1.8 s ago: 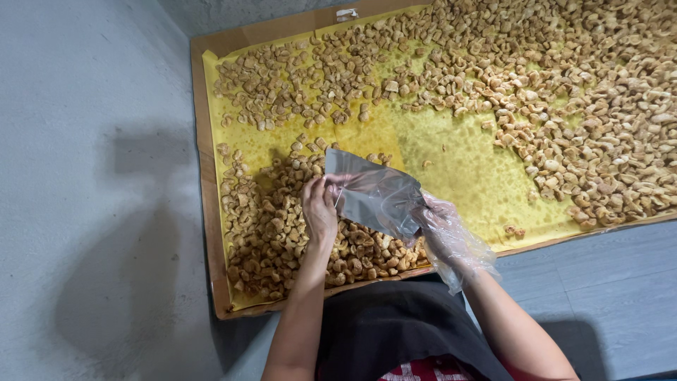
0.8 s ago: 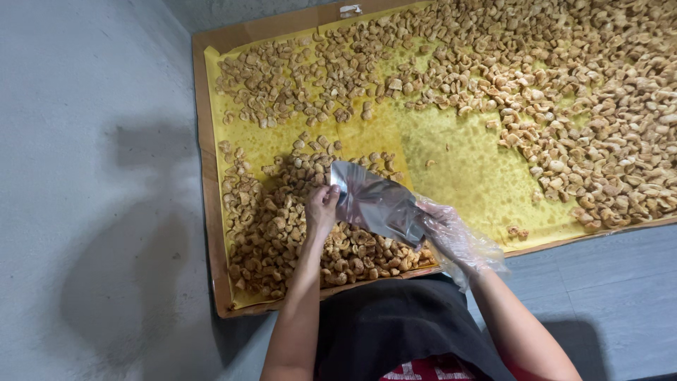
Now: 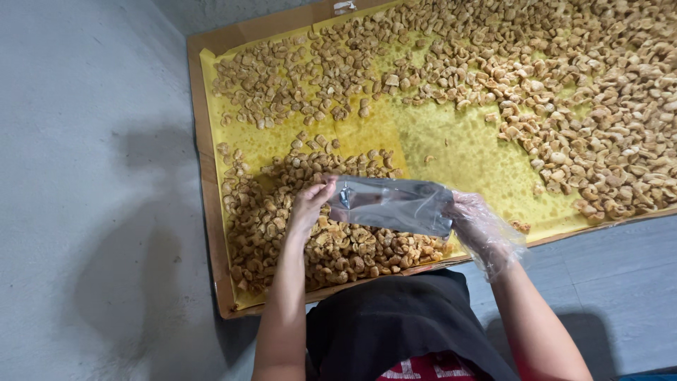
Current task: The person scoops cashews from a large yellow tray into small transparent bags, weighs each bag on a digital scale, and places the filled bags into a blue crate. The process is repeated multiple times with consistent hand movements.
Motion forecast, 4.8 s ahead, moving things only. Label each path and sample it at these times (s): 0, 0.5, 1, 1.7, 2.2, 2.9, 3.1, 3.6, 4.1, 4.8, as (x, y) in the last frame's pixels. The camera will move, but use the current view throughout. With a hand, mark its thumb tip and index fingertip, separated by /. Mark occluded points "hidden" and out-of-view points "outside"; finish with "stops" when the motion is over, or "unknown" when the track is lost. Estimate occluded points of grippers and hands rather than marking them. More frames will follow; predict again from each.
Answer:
clear plastic stand-up pouch: (390, 205) (393, 206) (393, 200) (385, 193) (367, 182) (347, 188) (343, 194) (394, 199) (438, 203) (428, 199)
handful of golden snack pieces: hidden hidden hidden hidden hidden hidden (406, 214) (456, 193) (470, 185) hidden
left hand: (333, 188)/(336, 190) (336, 185)/(344, 196) (333, 195)/(341, 201) (378, 217)/(380, 213) (348, 194)/(364, 168) (322, 202)/(330, 175) (328, 206)/(333, 180) (422, 218)/(409, 184) (444, 223)/(427, 182) (435, 217)/(424, 182)
right hand: (442, 206)/(433, 202) (438, 204)/(432, 208) (441, 203)/(433, 194) (402, 183)/(386, 194) (465, 203)/(470, 211) (418, 195)/(404, 206) (420, 195)/(401, 200) (493, 173)/(461, 166) (500, 171)/(495, 160) (485, 166)/(482, 159)

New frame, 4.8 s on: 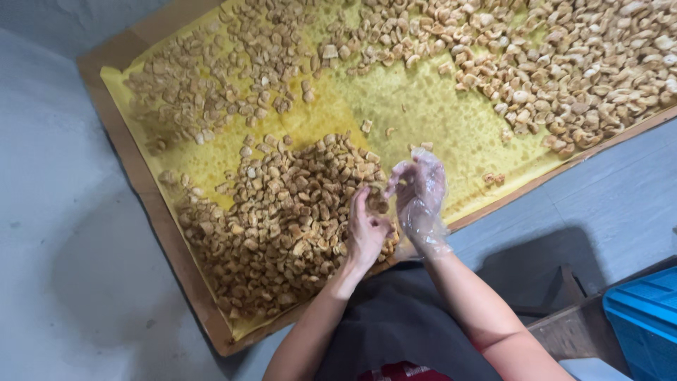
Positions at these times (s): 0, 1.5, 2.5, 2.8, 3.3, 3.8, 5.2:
clear plastic stand-up pouch: (376, 203) (299, 216) (369, 201) (376, 197) (369, 196) (340, 204) (370, 220)
left hand: (387, 220)/(367, 187) (288, 237)/(277, 214) (386, 213)/(358, 180) (381, 218)/(360, 179) (360, 209)/(359, 186) (331, 223)/(333, 191) (360, 225)/(368, 199)
right hand: (422, 168)/(417, 158) (358, 172)/(359, 177) (424, 166)/(393, 160) (400, 174)/(410, 166) (408, 173)/(407, 167) (414, 196)/(426, 201) (434, 172)/(422, 171)

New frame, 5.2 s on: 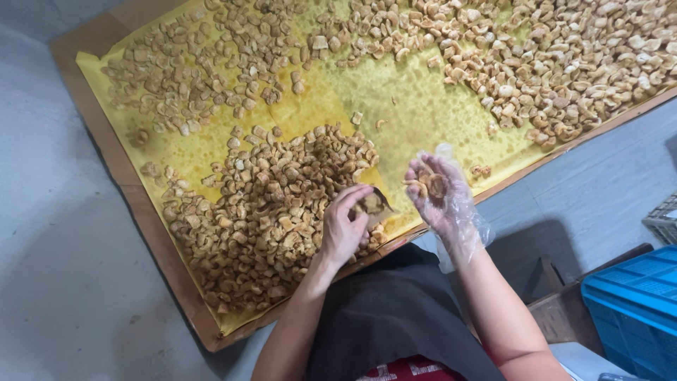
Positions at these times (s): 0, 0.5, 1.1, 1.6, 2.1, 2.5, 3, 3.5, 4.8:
clear plastic stand-up pouch: (371, 208) (372, 204) (371, 201) (381, 200) (380, 206) (458, 255) outside outside outside
handful of golden snack pieces: (428, 185) (380, 197) hidden hidden hidden hidden hidden hidden hidden
left hand: (361, 213)/(368, 188) (363, 213)/(369, 184) (362, 212)/(366, 184) (366, 208)/(374, 182) (362, 213)/(376, 189) (446, 251)/(470, 241) outside outside outside
right hand: (436, 158)/(423, 157) (402, 182)/(385, 180) (427, 156)/(419, 160) (479, 118)/(470, 113) (449, 200)/(445, 195) (542, 286)/(538, 280) outside outside outside

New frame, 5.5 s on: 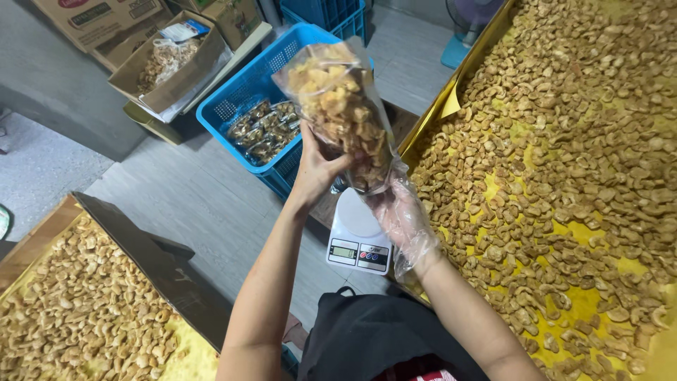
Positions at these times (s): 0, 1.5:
left hand: (363, 156)/(322, 105) (347, 150)/(333, 112)

